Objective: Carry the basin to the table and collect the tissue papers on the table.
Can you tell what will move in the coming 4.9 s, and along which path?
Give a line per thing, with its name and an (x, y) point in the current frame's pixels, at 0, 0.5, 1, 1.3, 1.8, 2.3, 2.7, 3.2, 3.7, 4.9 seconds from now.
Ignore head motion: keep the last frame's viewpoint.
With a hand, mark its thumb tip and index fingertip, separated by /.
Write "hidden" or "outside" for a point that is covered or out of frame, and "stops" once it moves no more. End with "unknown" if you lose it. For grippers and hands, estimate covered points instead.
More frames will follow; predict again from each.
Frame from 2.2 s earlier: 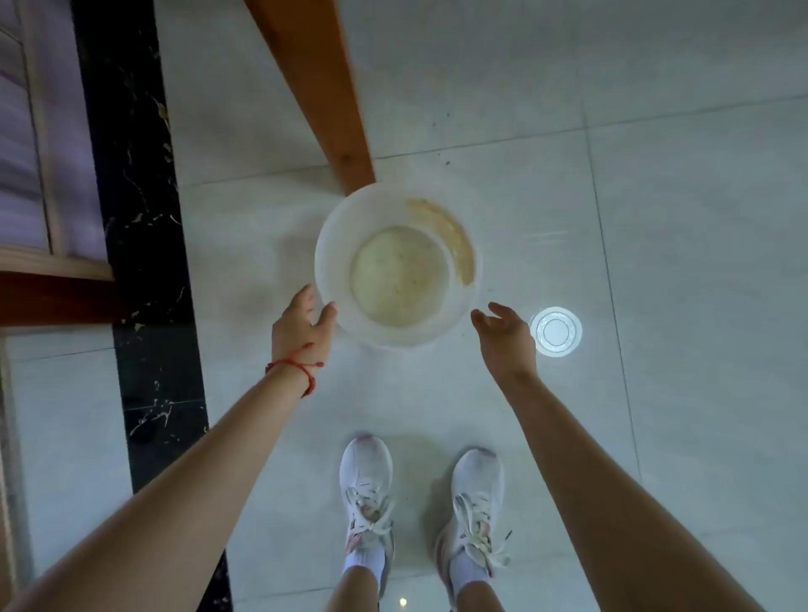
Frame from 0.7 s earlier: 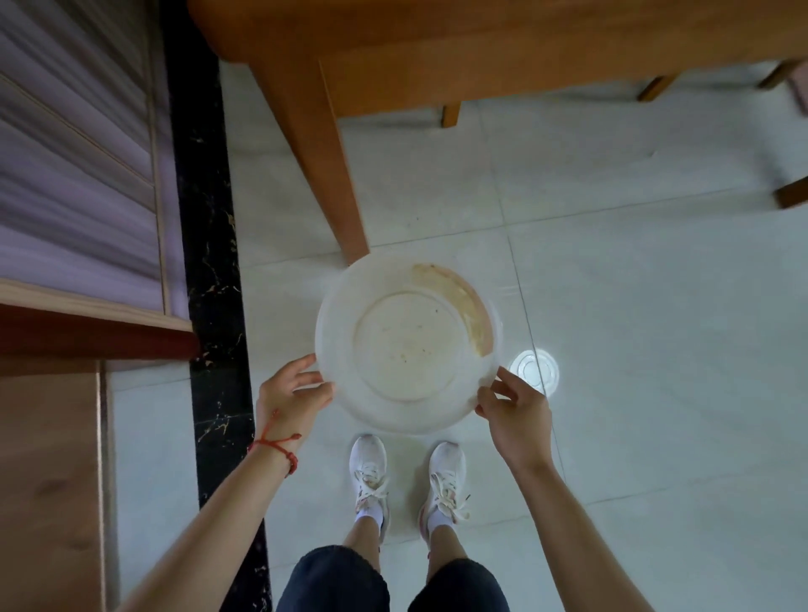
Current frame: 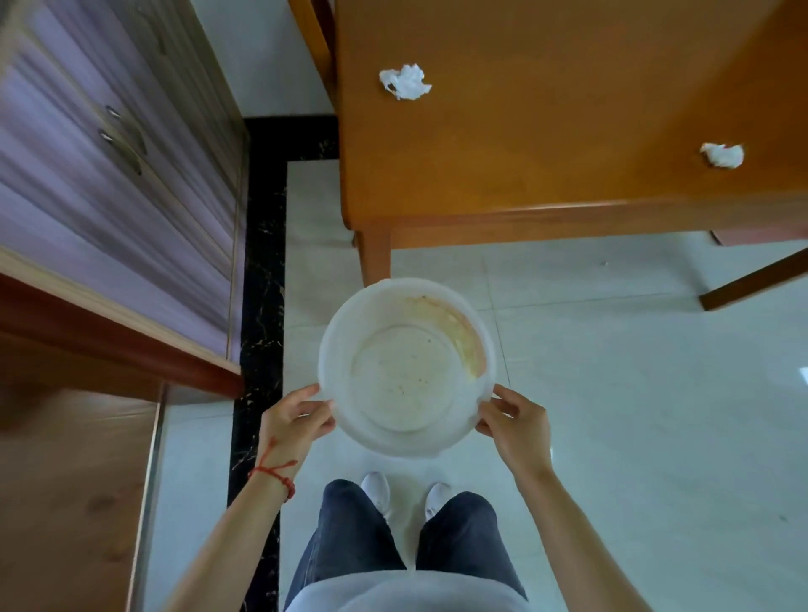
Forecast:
translucent plastic basin: (407, 367) (428, 365) (373, 350) (331, 333) (283, 296) (214, 220) (222, 169) (249, 122) (262, 114) (275, 123)
left hand: (334, 399)/(324, 381) (344, 384)/(343, 373) (297, 374)/(297, 365) (258, 367)/(255, 357) (218, 342)/(213, 333) (140, 239)/(138, 232) (152, 176)/(158, 179) (188, 119)/(192, 123) (205, 101)/(214, 105) (217, 98)/(223, 102)
right hand: (482, 410)/(473, 395) (511, 405)/(502, 374) (457, 382)/(439, 365) (411, 341)/(400, 328) (356, 286)/(348, 278) (279, 229)/(280, 231) (275, 183)/(269, 183) (294, 138)/(284, 130) (298, 136)/(301, 137) (394, 81)/(404, 78)

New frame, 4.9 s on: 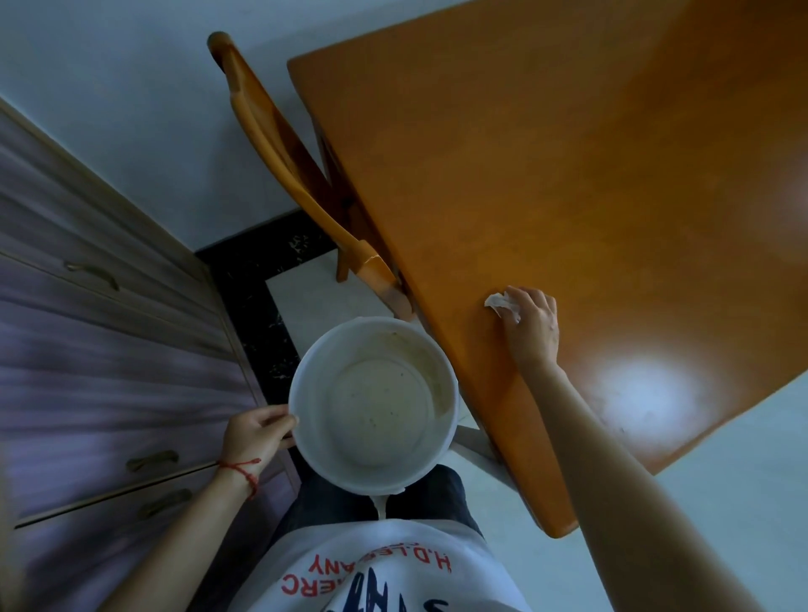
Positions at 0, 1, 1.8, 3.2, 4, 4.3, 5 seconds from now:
translucent plastic basin: (374, 405) (373, 429) (406, 540) outside outside outside outside
large crumpled white tissue: (504, 305) (345, 413) (377, 532) outside outside outside outside
left hand: (295, 419)/(297, 408) (294, 449)/(300, 433) (322, 587)/(314, 570) outside outside outside outside
right hand: (509, 304)/(510, 288) (421, 424)/(437, 388) (491, 516)/(477, 508) outside outside outside outside

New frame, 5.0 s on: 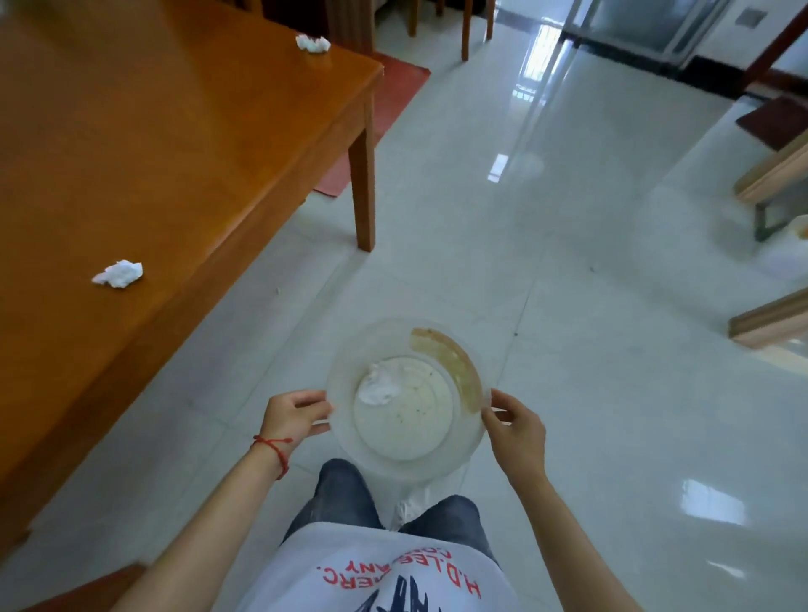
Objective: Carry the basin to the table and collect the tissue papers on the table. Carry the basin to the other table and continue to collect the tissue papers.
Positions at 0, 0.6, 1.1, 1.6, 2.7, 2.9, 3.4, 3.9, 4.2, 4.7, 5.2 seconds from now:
translucent plastic basin: (409, 400) (330, 323) (278, 324) (250, 321) (244, 322) (240, 323) (241, 322) (247, 327) (267, 319) (348, 295) (467, 289)
large crumpled white tissue: (377, 385) (302, 321) (250, 334) (227, 337) (217, 344) (211, 344) (211, 340) (219, 345) (238, 329) (319, 290) (447, 274)
crumpled white tissue: (119, 274) (119, 274) (119, 274) (119, 274) (119, 274) (113, 272) (157, 269) (267, 305) (291, 297) (376, 287) (500, 297)
left hand: (333, 405)/(333, 391) (271, 356)/(266, 355) (235, 377)/(230, 379) (219, 380)/(212, 377) (210, 390)/(221, 389) (208, 390)/(214, 381) (208, 389)/(203, 377) (208, 386)/(203, 383) (221, 374)/(220, 363) (290, 317)/(285, 318) (406, 284)/(402, 282)
right hand: (482, 400)/(479, 390) (391, 296)/(387, 289) (324, 274)/(315, 272) (283, 266)/(273, 267) (123, 259)/(114, 252) (120, 275)/(110, 270) (161, 271)/(152, 266) (258, 282)/(248, 274) (310, 273)/(310, 261) (403, 274)/(397, 271) (529, 291)/(529, 291)

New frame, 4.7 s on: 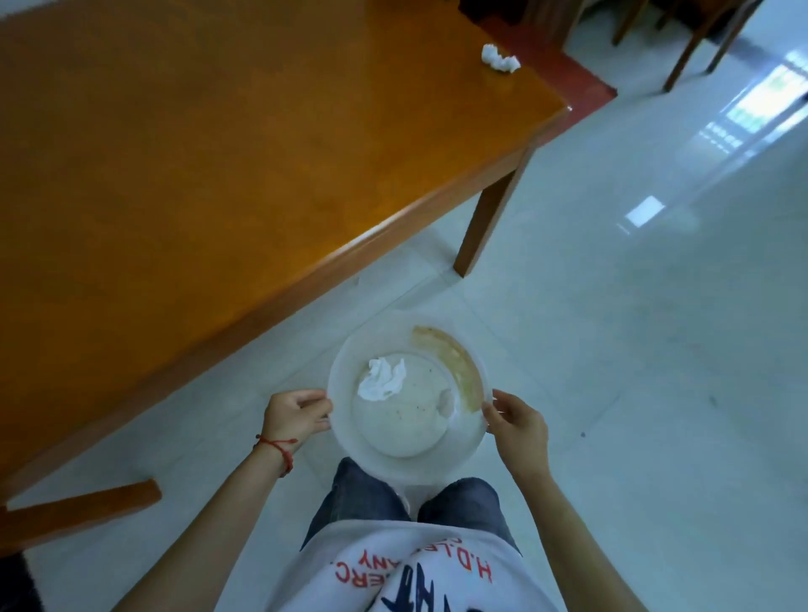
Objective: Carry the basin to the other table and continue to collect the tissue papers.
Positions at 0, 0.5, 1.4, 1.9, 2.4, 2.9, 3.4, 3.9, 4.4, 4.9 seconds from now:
translucent plastic basin: (410, 397) (554, 453) (723, 350) (780, 250) outside (756, 66) (705, 39) (681, 36) (610, 32) (575, 35)
large crumpled white tissue: (381, 379) (537, 422) (709, 324) (765, 230) (806, 140) (741, 56) (691, 37) (672, 40) (601, 40) (571, 45)
crumpled white tissue: (446, 403) (593, 485) (753, 387) outside outside (789, 71) (732, 34) (700, 20) (622, 15) (579, 18)
left hand: (338, 398)/(335, 390) (481, 414)/(478, 402) (660, 300)/(652, 297) (721, 213)/(719, 212) (766, 139)/(751, 141) (707, 68)/(702, 68) (674, 57)/(666, 60) (673, 62)/(668, 62) (608, 60)/(596, 74) (588, 66)/(580, 74)
right hand: (483, 401)/(478, 393) (638, 500)/(636, 491) (802, 404)/(798, 401) outside outside outside (746, 16)/(735, 16) (695, 4)/(681, 6) outside outside/(560, 5)

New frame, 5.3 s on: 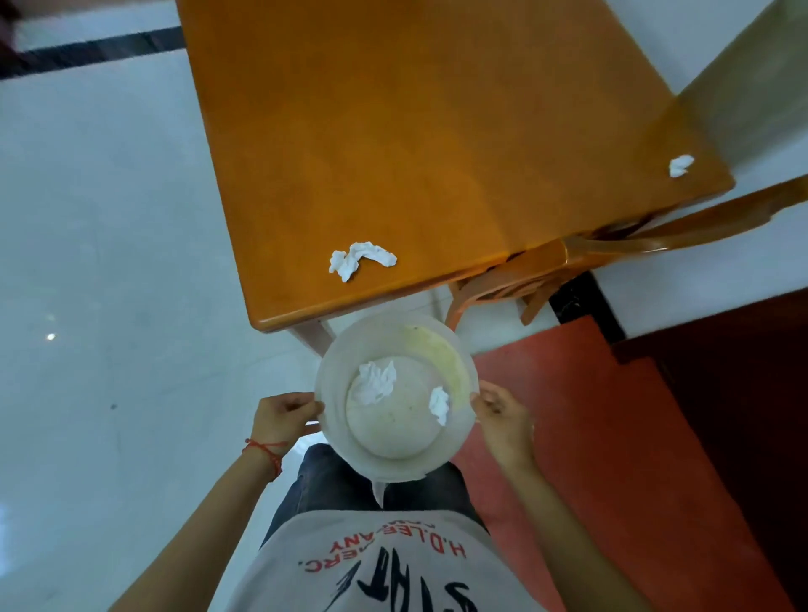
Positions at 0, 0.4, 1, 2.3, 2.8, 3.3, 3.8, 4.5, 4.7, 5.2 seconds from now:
translucent plastic basin: (398, 396) (388, 386) (383, 384) (395, 397) (438, 441) (555, 501) (737, 502) outside outside outside
large crumpled white tissue: (375, 381) (363, 376) (354, 374) (372, 381) (426, 410) (548, 466) (724, 467) outside outside outside
crumpled white tissue: (439, 404) (428, 387) (419, 382) (435, 407) (468, 477) (571, 555) (766, 556) outside outside outside
long twisted white tissue: (360, 257) (360, 257) (351, 259) (398, 417) (430, 459) (534, 515) (716, 517) outside outside outside
left hand: (321, 405)/(322, 398) (315, 409)/(317, 402) (306, 415)/(309, 406) (318, 405)/(321, 395) (376, 395)/(381, 390) (509, 432)/(518, 434) (677, 432)/(673, 424) (767, 315)/(760, 315) (776, 305)/(758, 303) (784, 308)/(765, 309)
right hand: (473, 395)/(470, 385) (458, 363)/(462, 347) (361, 257)/(358, 230) (470, 391)/(485, 367) (500, 499)/(498, 493) (599, 596)/(592, 589) (807, 601)/(801, 581) outside outside outside

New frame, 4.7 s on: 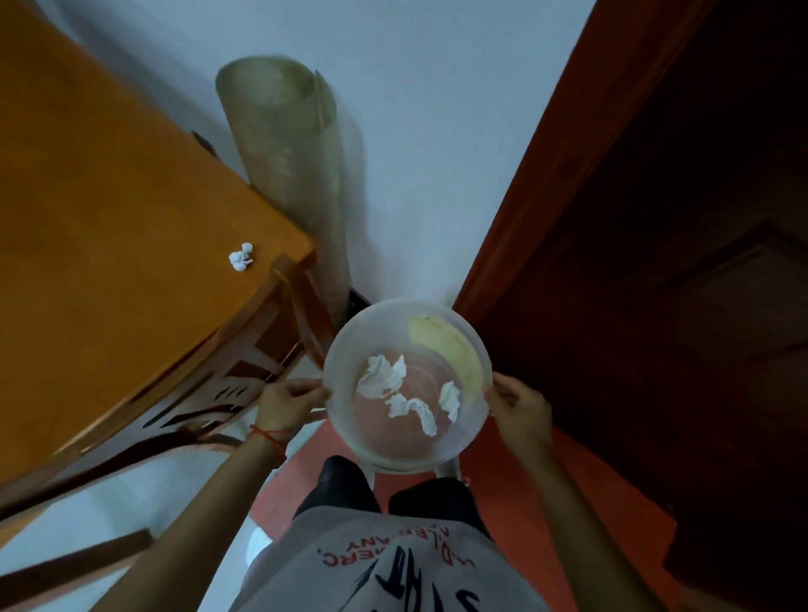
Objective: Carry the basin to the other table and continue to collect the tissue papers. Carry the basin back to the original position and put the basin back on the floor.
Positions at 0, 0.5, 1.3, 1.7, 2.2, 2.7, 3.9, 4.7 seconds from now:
translucent plastic basin: (408, 385) (407, 344) (383, 309) (381, 306) (378, 324) (380, 326) (378, 335) (350, 480)
large crumpled white tissue: (381, 376) (379, 354) (353, 326) (350, 324) (347, 342) (345, 342) (355, 352) (327, 504)
crumpled white tissue: (449, 400) (446, 338) (412, 303) (406, 297) (402, 308) (399, 309) (405, 312) (366, 428)
long twisted white tissue: (412, 410) (422, 366) (394, 330) (390, 324) (388, 338) (386, 339) (389, 337) (370, 471)
small white tissue wad: (241, 257) (241, 257) (241, 257) (241, 257) (241, 257) (242, 254) (374, 305) (327, 437)
left hand: (329, 389)/(330, 383) (341, 386)/(339, 386) (331, 350)/(330, 352) (338, 358)/(333, 356) (337, 380)/(333, 378) (339, 387)/(332, 384) (346, 398)/(337, 399) (346, 582)/(331, 582)
right hand: (486, 387)/(486, 372) (467, 308)/(462, 299) (434, 270)/(429, 274) (402, 248)/(398, 237) (285, 222)/(275, 207) (247, 257)/(224, 246) (409, 273)/(399, 251) (374, 398)/(353, 386)

